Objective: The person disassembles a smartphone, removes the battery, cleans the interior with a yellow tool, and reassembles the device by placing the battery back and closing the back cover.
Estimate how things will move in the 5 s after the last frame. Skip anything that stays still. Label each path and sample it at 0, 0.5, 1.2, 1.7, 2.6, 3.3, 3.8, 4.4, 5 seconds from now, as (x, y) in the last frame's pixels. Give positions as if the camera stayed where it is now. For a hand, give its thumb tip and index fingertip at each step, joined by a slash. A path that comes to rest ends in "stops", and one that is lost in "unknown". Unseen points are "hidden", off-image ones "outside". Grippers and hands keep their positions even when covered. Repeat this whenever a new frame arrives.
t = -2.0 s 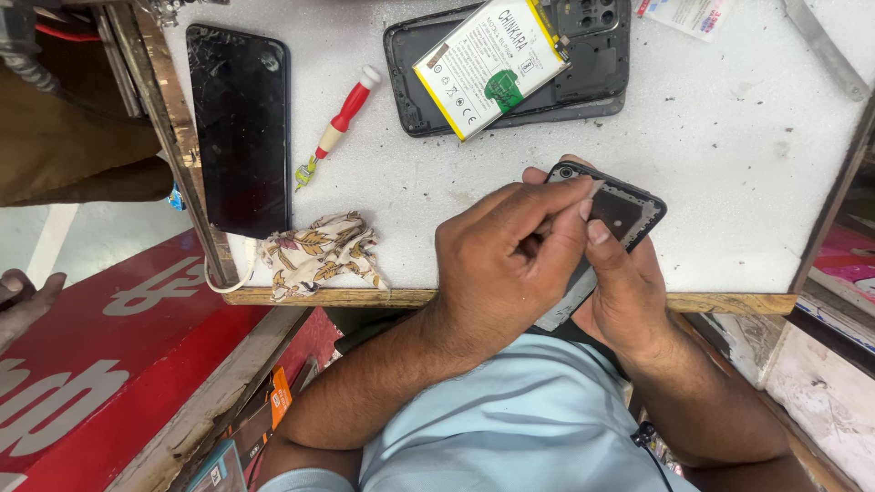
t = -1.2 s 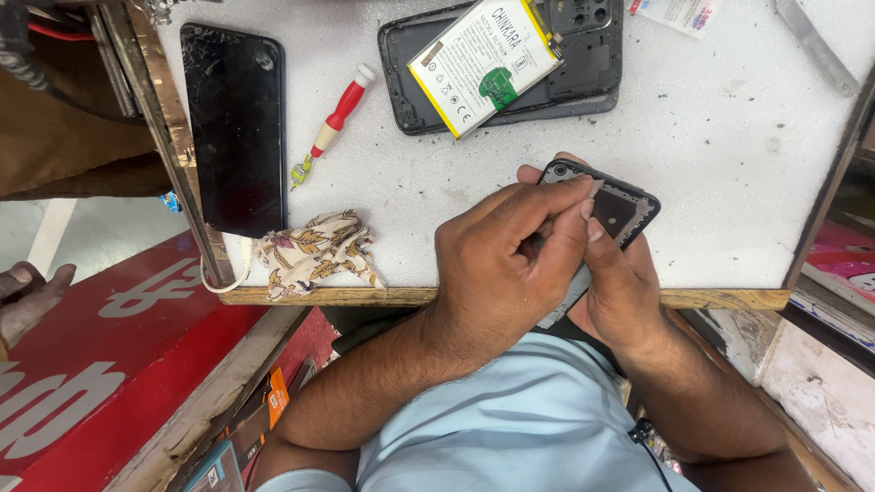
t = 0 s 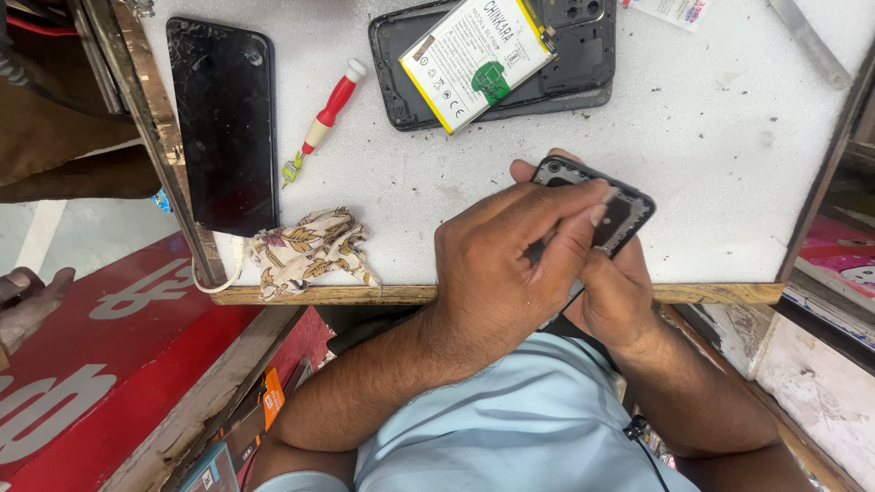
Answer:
phone chassis with exposed circuit board: (591, 232) (587, 228) (595, 261) (558, 280) (592, 292) (616, 244) (611, 241) (715, 182) (810, 324)
small metal blade: (610, 195) (617, 200) (351, 168) stops
floral patterned cloth: (310, 251) (310, 251) (318, 247) (524, 188) (408, 211) (553, 262) (662, 260) outside outside
left hand: (592, 214)/(598, 186) (603, 217)/(608, 191) (348, 268)/(309, 224) (546, 243)/(572, 201) (410, 194)/(395, 167) (565, 309)/(596, 270) (608, 251)/(630, 226) (431, 70)/(474, 7) (567, 427)/(596, 355)
right hand: (576, 235)/(558, 166) (575, 230)/(551, 173) (678, 194)/(565, 163) (635, 207)/(517, 213) (694, 200)/(545, 189) (747, 179)/(596, 125) (741, 169)/(563, 117) outside/(741, 25) outside

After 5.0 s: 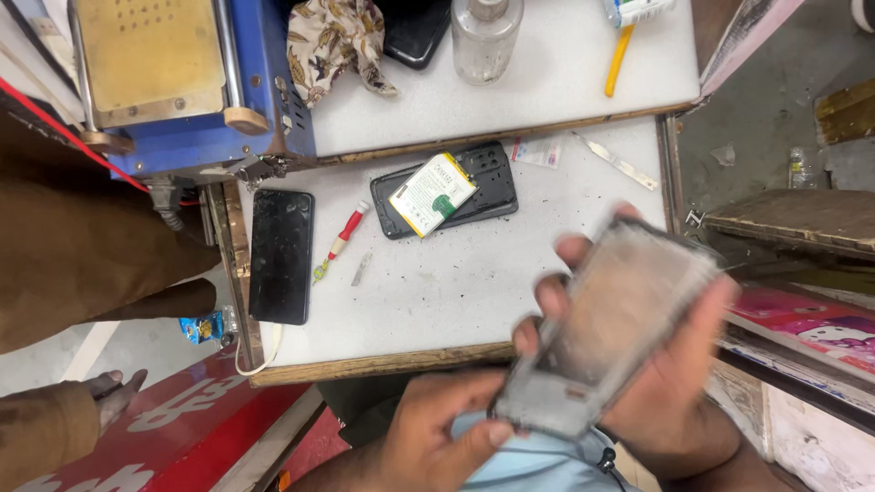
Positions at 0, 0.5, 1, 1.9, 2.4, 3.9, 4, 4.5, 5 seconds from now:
phone chassis with exposed circuit board: (608, 325) (649, 284) (635, 279) (643, 358) (605, 394) (604, 343) (581, 382) (578, 398) (585, 296)
left hand: (501, 427)/(519, 381) (488, 376)/(516, 333) (493, 372)/(513, 331) (491, 340)/(508, 322) (498, 321)/(502, 297) (493, 343)/(492, 331) (492, 341)/(492, 332) (491, 344)/(498, 336) (462, 342)/(467, 317)
right hand: (737, 279)/(617, 229) (770, 290)/(699, 222) (756, 288)/(692, 231) (760, 410)/(667, 311) (679, 443)/(597, 307) (717, 384)/(615, 307) (670, 448)/(565, 358) (715, 392)/(619, 312) (700, 255)/(599, 213)

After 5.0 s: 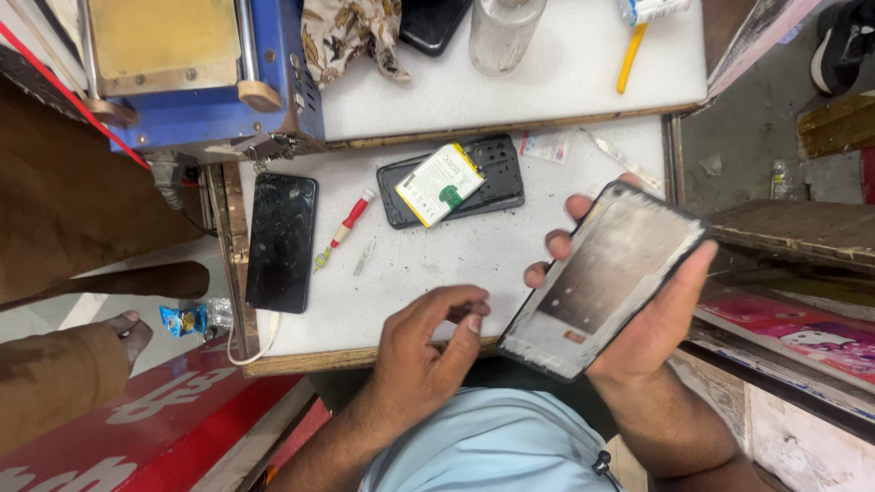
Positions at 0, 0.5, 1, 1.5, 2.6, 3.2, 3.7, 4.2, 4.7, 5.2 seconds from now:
phone chassis with exposed circuit board: (603, 280) (554, 315) (496, 285) (491, 286) (492, 284) (493, 284) (490, 294) (490, 294) (488, 290) (528, 286)
left hand: (476, 319)/(481, 295) (531, 323)/(533, 301) (506, 325)/(520, 309) (524, 324)/(536, 307) (532, 312)/(517, 260) (534, 313)/(512, 252) (535, 329)/(514, 256) (536, 328)/(516, 256) (518, 326)/(528, 274) (543, 327)/(534, 269)
right hand: (723, 244)/(625, 198) (638, 291)/(544, 247) (567, 294)/(557, 294) (571, 277)/(548, 230) (555, 290)/(554, 240) (572, 299)/(554, 254) (570, 305)/(554, 258) (574, 304)/(563, 250) (552, 300)/(561, 242) (583, 277)/(565, 265)

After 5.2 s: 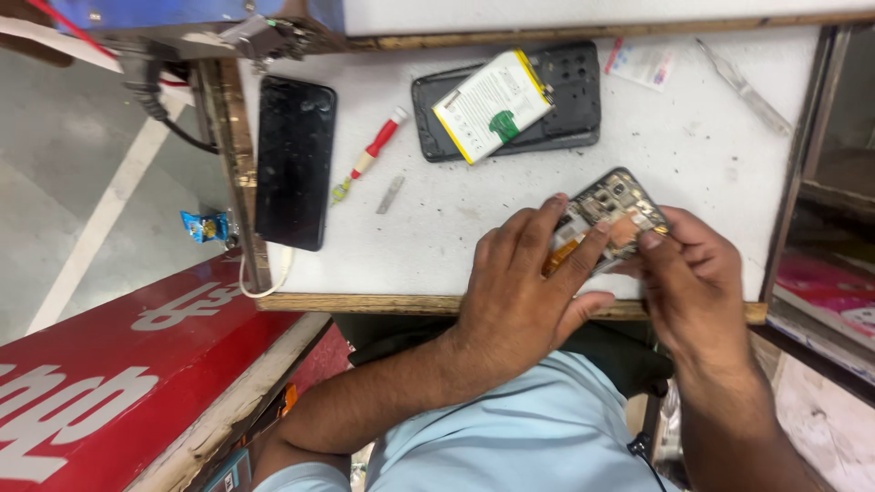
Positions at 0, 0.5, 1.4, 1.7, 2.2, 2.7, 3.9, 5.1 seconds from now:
phone chassis with exposed circuit board: (581, 239) (611, 257) (581, 301) (594, 302) (647, 258) (641, 261) (653, 305) (653, 317)
floral patterned cloth: hidden hidden (578, 140) (474, 122) (338, 120) stops
yellow toothbrush: outside outside outside outside outside outside (573, 248) (535, 221)
left hand: (595, 292)/(598, 223) outside (547, 213)/(565, 190) (455, 158)/(454, 124) (421, 161)/(413, 124) outside (494, 275)/(525, 243) (454, 258)/(486, 231)
right hand: (651, 234)/(630, 217) (670, 212)/(656, 217) (615, 243)/(594, 242) (629, 237)/(609, 238) (698, 200)/(657, 187) (686, 206)/(647, 163) (672, 246)/(622, 207) (667, 263)/(610, 224)

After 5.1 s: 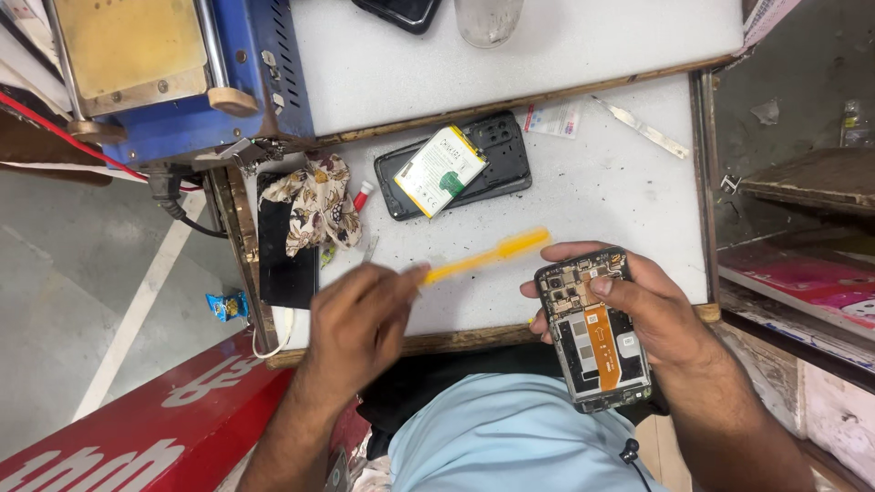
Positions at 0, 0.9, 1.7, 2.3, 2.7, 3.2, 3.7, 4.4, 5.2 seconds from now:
phone chassis with exposed circuit board: (595, 329) (598, 324) (562, 316) (557, 321) (556, 325) (572, 326) (589, 313) (577, 275) (559, 218)
yellow toothbrush: (472, 261) (479, 275) (512, 295) (527, 297) (523, 294) (468, 232) outside stops
left hand: (420, 300)/(438, 274) (418, 303)/(435, 279) (434, 313)/(455, 292) (451, 311)/(474, 288) (442, 311)/(461, 290) (408, 283)/(424, 251) (576, 217)/(566, 154) (485, 406)/(474, 364) (526, 180)/(516, 174)
right hand: (594, 282)/(550, 255) (601, 270)/(558, 233) (586, 255)/(530, 226) (637, 239)/(519, 237) (643, 237)/(520, 237) (602, 259)/(539, 236) (620, 261)/(580, 230) outside/(521, 423) (528, 264)/(556, 179)

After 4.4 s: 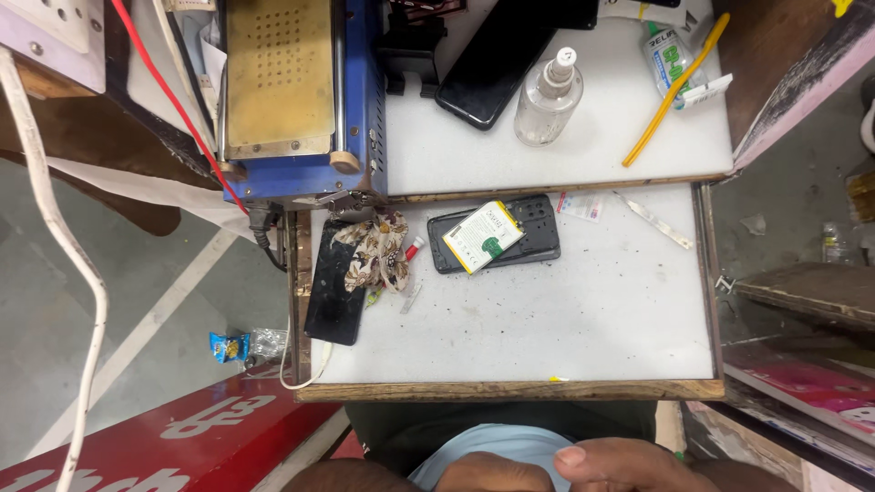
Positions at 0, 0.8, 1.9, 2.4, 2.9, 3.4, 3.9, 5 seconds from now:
phone chassis with exposed circuit board: (609, 335) (601, 282) (657, 301) (654, 307) (655, 305) (632, 299) (629, 295) (588, 287)
replacement phone screen with flex cable: hidden outside outside outside (482, 207) (450, 392) (467, 436) (481, 351)
left hand: (549, 439)/(543, 399) (577, 247)/(565, 241) outside outside (404, 220)/(422, 213) (426, 319)/(442, 332) (419, 401)/(493, 398) (513, 391)/(464, 331)
right hand: outside/(594, 451) (568, 319)/(603, 250) (700, 310)/(647, 264) (699, 303)/(644, 260) (701, 307)/(650, 255) (693, 292)/(621, 246) (696, 293)/(623, 228) (636, 302)/(589, 228)

